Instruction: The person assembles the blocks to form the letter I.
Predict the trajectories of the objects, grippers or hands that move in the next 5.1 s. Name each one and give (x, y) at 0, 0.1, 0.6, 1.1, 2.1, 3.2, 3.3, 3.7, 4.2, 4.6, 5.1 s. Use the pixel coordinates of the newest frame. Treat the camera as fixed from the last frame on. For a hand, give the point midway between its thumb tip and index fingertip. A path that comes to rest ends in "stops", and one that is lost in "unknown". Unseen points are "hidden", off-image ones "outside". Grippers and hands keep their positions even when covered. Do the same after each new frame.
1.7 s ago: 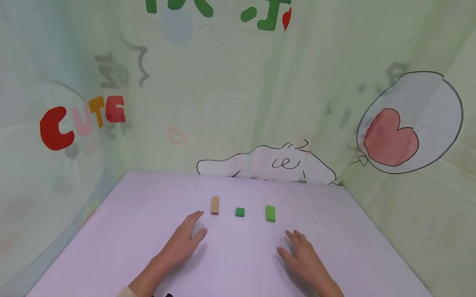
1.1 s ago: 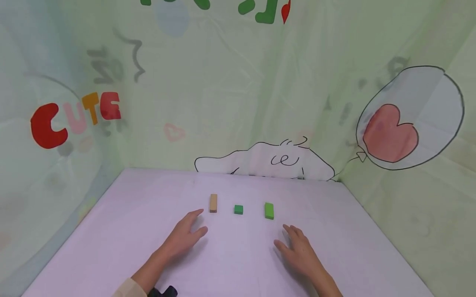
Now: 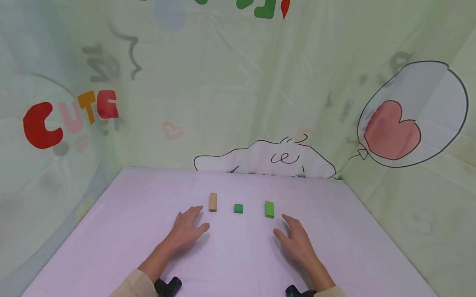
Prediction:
left hand: (216, 215) (216, 215) (219, 215) (219, 213) (219, 208) (223, 201) stops

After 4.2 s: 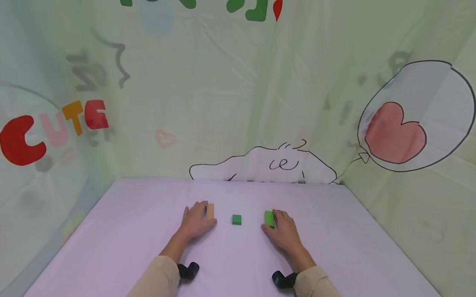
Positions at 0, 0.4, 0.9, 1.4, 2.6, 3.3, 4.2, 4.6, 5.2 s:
light green rectangular block: (269, 219) (269, 219) (269, 219) (270, 221) (265, 229) (260, 235) (253, 242) (250, 245) (248, 251)
right hand: (281, 217) (281, 218) (281, 218) (281, 220) (275, 227) (270, 234) (262, 241) (259, 243) (256, 249)

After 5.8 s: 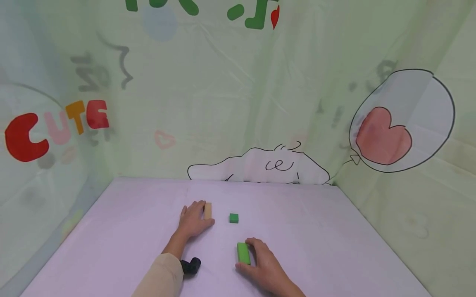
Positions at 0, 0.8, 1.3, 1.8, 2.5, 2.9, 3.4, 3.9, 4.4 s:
light green rectangular block: (243, 253) (243, 258) (242, 261) stops
natural wood rectangular block: (208, 211) (208, 211) (208, 211) (208, 211) (208, 211) (209, 211) (215, 214) (218, 217) (221, 220)
right hand: (250, 251) (249, 256) (248, 258) (248, 260) stops

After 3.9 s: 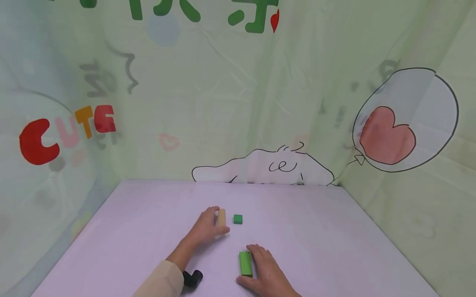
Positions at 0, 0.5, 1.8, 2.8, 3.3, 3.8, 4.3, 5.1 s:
natural wood rectangular block: (222, 218) (225, 221) (235, 230) (244, 235) (244, 237) stops
left hand: (235, 218) (239, 220) (249, 229) (257, 235) stops

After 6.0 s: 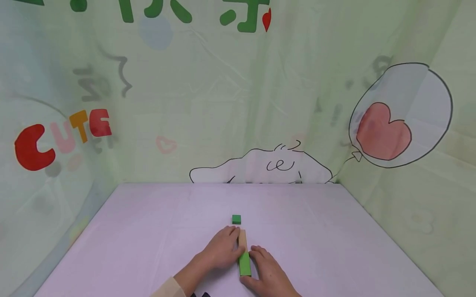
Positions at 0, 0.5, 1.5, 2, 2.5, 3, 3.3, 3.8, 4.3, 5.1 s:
left hand: (253, 237) (255, 245) (256, 248) unknown
right hand: (253, 264) (253, 264) (260, 255) (264, 243) (266, 231) (265, 223) (264, 221) (262, 219) (261, 217) (256, 216)

